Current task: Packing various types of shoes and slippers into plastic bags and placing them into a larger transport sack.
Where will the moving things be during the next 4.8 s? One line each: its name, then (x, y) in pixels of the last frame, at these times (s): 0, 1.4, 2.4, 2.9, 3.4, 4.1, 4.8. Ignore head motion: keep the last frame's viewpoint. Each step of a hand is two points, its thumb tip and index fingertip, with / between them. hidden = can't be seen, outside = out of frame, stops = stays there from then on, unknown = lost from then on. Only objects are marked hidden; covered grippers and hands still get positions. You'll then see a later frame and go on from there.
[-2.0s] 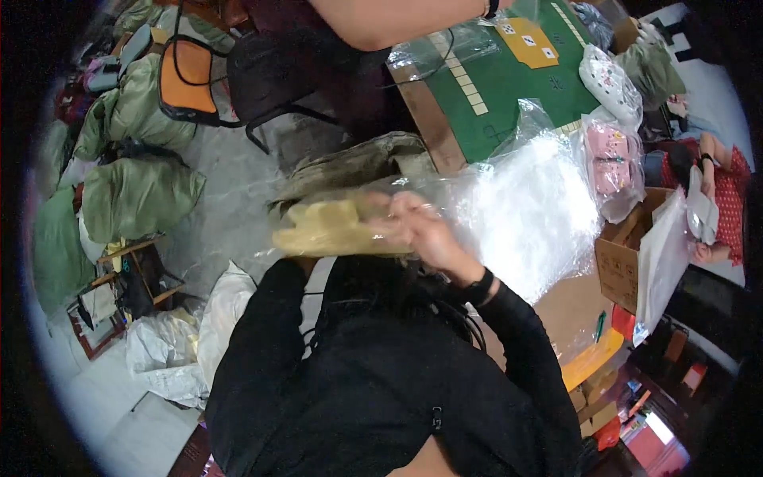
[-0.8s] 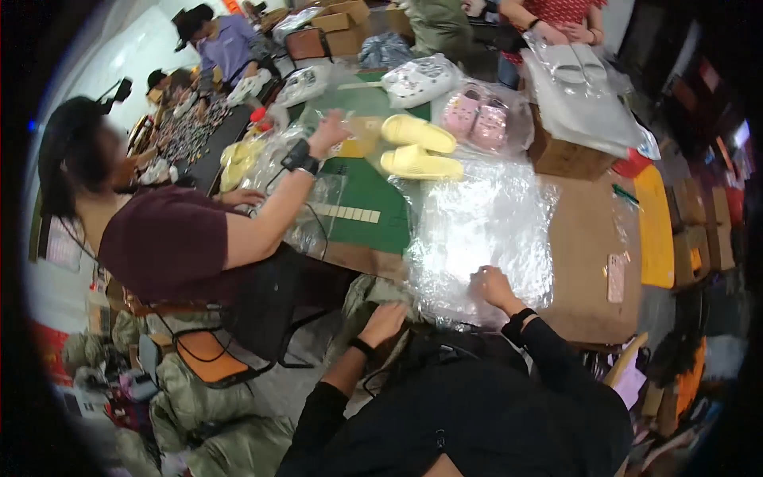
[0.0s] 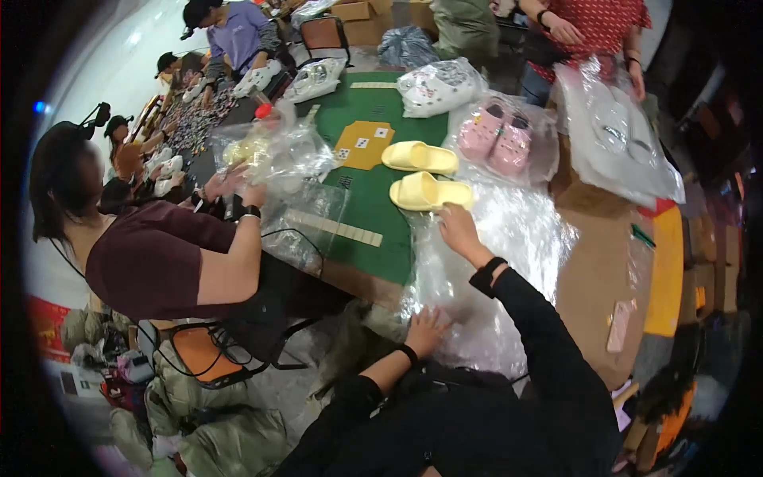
pair of yellow slippers: (426, 175) (473, 303) (484, 364) (510, 335) (526, 328) (497, 268) (385, 316)
clear plastic bag: hidden hidden (492, 267) (489, 281) (486, 284) (489, 279) (410, 324)
olive green woven sack: (352, 346) (352, 346) (352, 346) (352, 346) (352, 346) (352, 346) (350, 375)
left hand: (442, 340)/(452, 319) (444, 326)/(450, 310) (463, 305)/(469, 296) (473, 302)/(481, 293) (476, 314)/(483, 299) (497, 363)/(512, 348) (399, 400)/(388, 379)
right hand: (442, 223)/(440, 217) (485, 317)/(480, 304) (495, 380)/(491, 368) (513, 354)/(515, 344) (528, 337)/(529, 334) (495, 291)/(498, 285) (402, 343)/(392, 332)

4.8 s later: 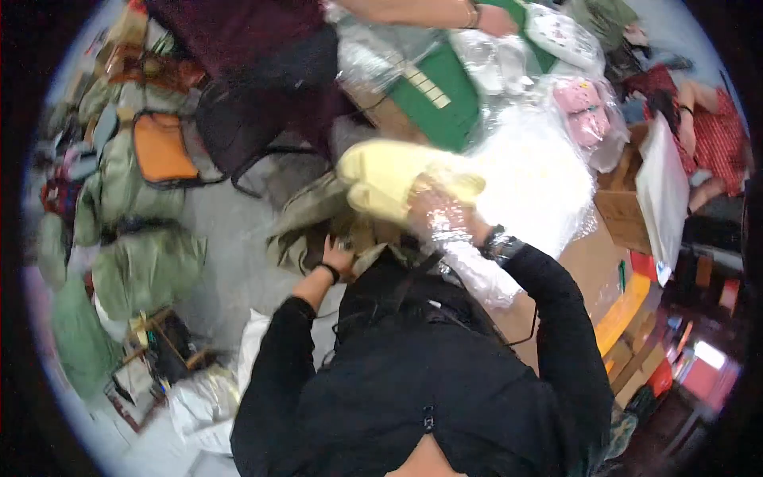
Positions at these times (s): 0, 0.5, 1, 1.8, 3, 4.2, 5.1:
pair of yellow slippers: (403, 179) (382, 223) hidden hidden hidden hidden hidden
clear plastic bag: (423, 200) (387, 219) hidden hidden hidden hidden hidden
bundle of clear plastic bags: (531, 185) (531, 185) (549, 207) (552, 197) (643, 240) (687, 250) (676, 228)
olive green woven sack: (320, 227) (358, 212) (378, 217) (427, 231) stops
left hand: (354, 275)/(351, 248) (350, 271)/(352, 266) (479, 179)/(460, 140) (475, 180)/(457, 148) (526, 240)/(532, 217) (452, 202)/(480, 178) (542, 153)/(559, 132)
right hand: (411, 214)/(405, 198) (411, 225)/(404, 212) (538, 217)/(551, 226) (539, 226)/(545, 216) (608, 321)/(611, 301) (589, 296)/(597, 281) (624, 222)/(630, 208)

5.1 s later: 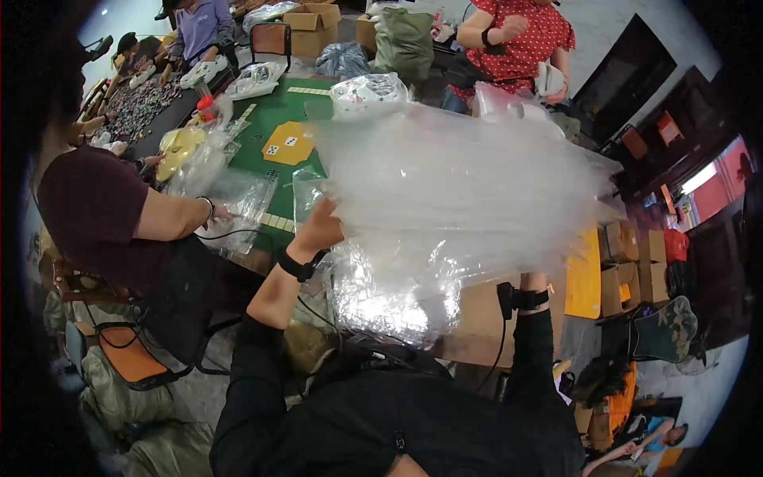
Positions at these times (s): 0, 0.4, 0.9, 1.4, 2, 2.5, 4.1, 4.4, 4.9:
bundle of clear plastic bags: (459, 191) (438, 220) (421, 187) (409, 196) (404, 234) (378, 228) (421, 226) (417, 261) (431, 280)
clear plastic bag: (310, 193) (310, 193) (310, 193) (310, 193) (310, 193) (310, 193) (310, 193) (310, 193) (308, 222)
left hand: (362, 223)/(366, 195) (349, 232)/(357, 220) (355, 228)/(353, 215) (349, 242)/(349, 217) (332, 250)/(339, 237) (337, 253)/(343, 240) (326, 237)/(308, 225) (333, 252)/(317, 239) (322, 262)/(313, 243)
right hand: (473, 211)/(468, 196) (481, 241)/(480, 228) (478, 235)/(476, 227) (455, 250)/(460, 241) (473, 245)/(525, 198) (439, 243)/(432, 197) (491, 263)/(486, 262) (469, 304)/(464, 305) (484, 312)/(476, 315)

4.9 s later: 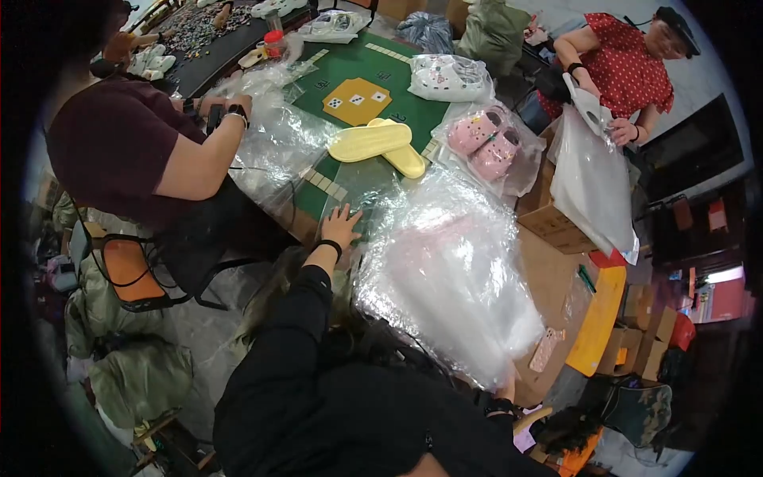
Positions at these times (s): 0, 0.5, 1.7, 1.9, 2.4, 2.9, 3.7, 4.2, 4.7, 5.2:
bundle of clear plastic bags: (459, 286) (495, 292) (629, 325) (639, 311) (592, 270) (631, 295) (690, 241) (666, 184) (623, 173) (653, 169)
clear plastic bag: (364, 203) (367, 204) (439, 241) (451, 253) hidden hidden hidden hidden hidden hidden
left hand: (358, 234)/(356, 211) (347, 197)/(349, 190) (399, 237)/(402, 221) (432, 256)/(440, 214) (466, 201)/(501, 211) (529, 235)/(535, 238) (603, 273)/(617, 234) (404, 282)/(412, 259) (399, 293)/(405, 267) (390, 288)/(400, 260)
right hand: (497, 336)/(489, 335) (504, 342)/(496, 339) (540, 354)/(535, 343) (545, 351)/(541, 339) (560, 317)/(558, 305) (551, 361)/(549, 349) (619, 292)/(616, 273) (620, 243)/(618, 236) (598, 224)/(607, 214) (593, 212)/(606, 217)

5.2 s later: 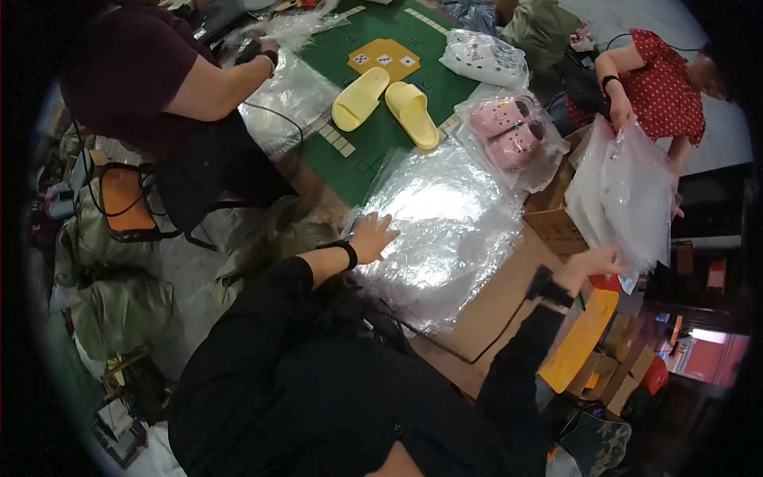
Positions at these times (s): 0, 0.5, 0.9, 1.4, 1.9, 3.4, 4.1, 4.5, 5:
clear plastic bag: (439, 233) (427, 239) (408, 241) (464, 239) (442, 237) stops
light grey slipper: hidden hidden hidden (423, 99) (423, 99) (369, 121) (457, 242) (447, 237) (407, 291)
light grey slipper: hidden hidden hidden (391, 105) (391, 105) (391, 105) (391, 105) (399, 248) (396, 352)
left hand: (379, 258)/(396, 231) (387, 216)/(388, 223) (385, 191)/(390, 203) (382, 225)/(401, 218) (373, 256)/(391, 242) (392, 264)/(403, 250) (375, 263)/(385, 250) (372, 263)/(381, 249) (396, 249)/(404, 237)
right hand: (605, 231)/(617, 240) (438, 288)/(440, 234) (473, 229)/(473, 226) (551, 220)/(554, 205) (489, 249)/(487, 237) (402, 167)/(408, 152) (467, 243)/(484, 236) (410, 258)/(413, 247) (426, 336)/(422, 320)

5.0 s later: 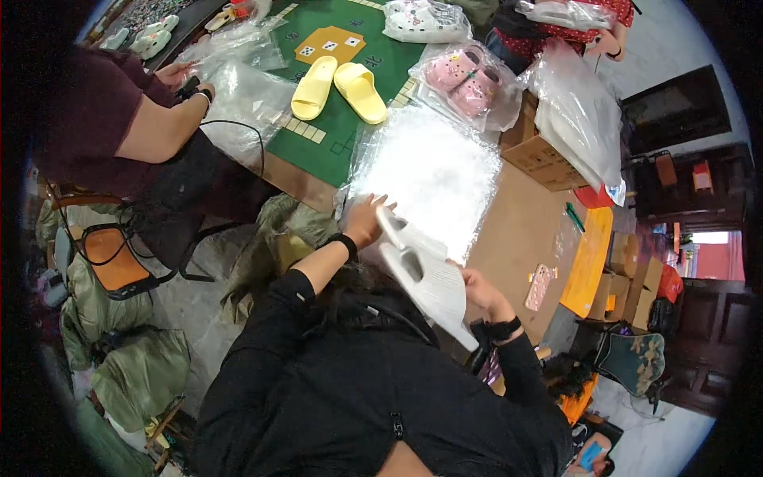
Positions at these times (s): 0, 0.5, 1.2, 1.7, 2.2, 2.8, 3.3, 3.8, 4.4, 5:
clear plastic bag: (423, 185) (426, 189) (417, 187) (309, 221) (310, 239) (278, 260) hidden hidden hidden hidden
light grey slipper: (415, 242) (460, 234) (453, 166) (313, 193) (304, 227) (279, 255) hidden hidden hidden hidden
light grey slipper: (429, 290) (430, 269) (412, 176) (290, 255) (298, 265) (267, 269) hidden hidden hidden hidden
olive green woven sack: (277, 248) (277, 248) (277, 248) (276, 295) (281, 274) (277, 259) (281, 266) (285, 253) (275, 241) (275, 241)
left hand: (388, 217)/(393, 203) (413, 219)/(425, 200) (417, 283)/(436, 264) (273, 287)/(255, 284) (255, 317)/(254, 317) (231, 313)/(233, 309) (235, 318)/(238, 320) (274, 241)/(263, 224) (356, 201)/(353, 198) (379, 199)/(381, 187)
right hand: (444, 286)/(435, 272) (443, 261)/(446, 253) (429, 197)/(440, 185) (346, 246)/(336, 238) (323, 277)/(310, 275) (336, 290)/(317, 286) (350, 300)/(351, 298) (355, 266)/(349, 257) (461, 220)/(469, 218) (455, 230)/(466, 225)

